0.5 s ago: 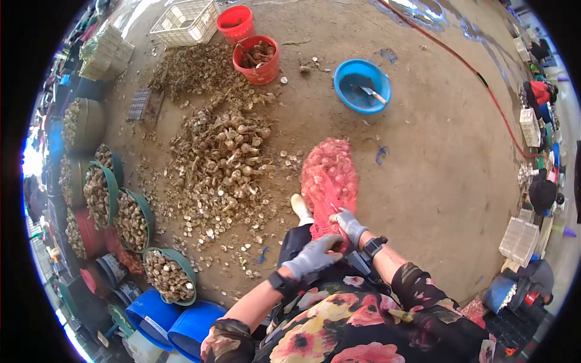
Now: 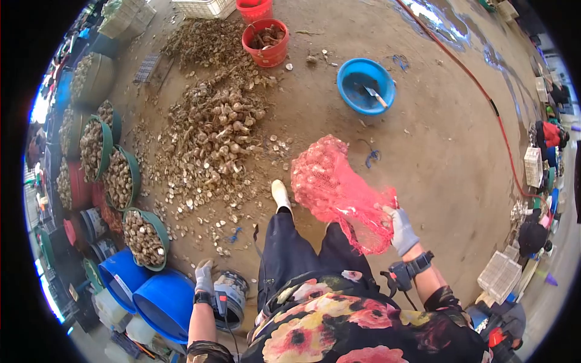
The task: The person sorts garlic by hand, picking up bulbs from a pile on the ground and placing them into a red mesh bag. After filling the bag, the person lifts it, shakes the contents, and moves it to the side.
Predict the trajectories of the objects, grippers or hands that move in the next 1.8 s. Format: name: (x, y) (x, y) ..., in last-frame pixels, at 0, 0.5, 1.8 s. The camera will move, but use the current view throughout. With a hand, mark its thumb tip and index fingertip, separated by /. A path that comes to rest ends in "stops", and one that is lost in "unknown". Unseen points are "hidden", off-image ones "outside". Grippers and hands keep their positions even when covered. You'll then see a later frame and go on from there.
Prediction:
red mesh bag of garlic: (332, 187) (401, 216) (372, 157)
left hand: (212, 260)/(213, 258) (252, 269)/(252, 267) (223, 159)/(226, 157)
right hand: (384, 207)/(377, 205) (450, 236)/(446, 230) (378, 115)/(380, 113)

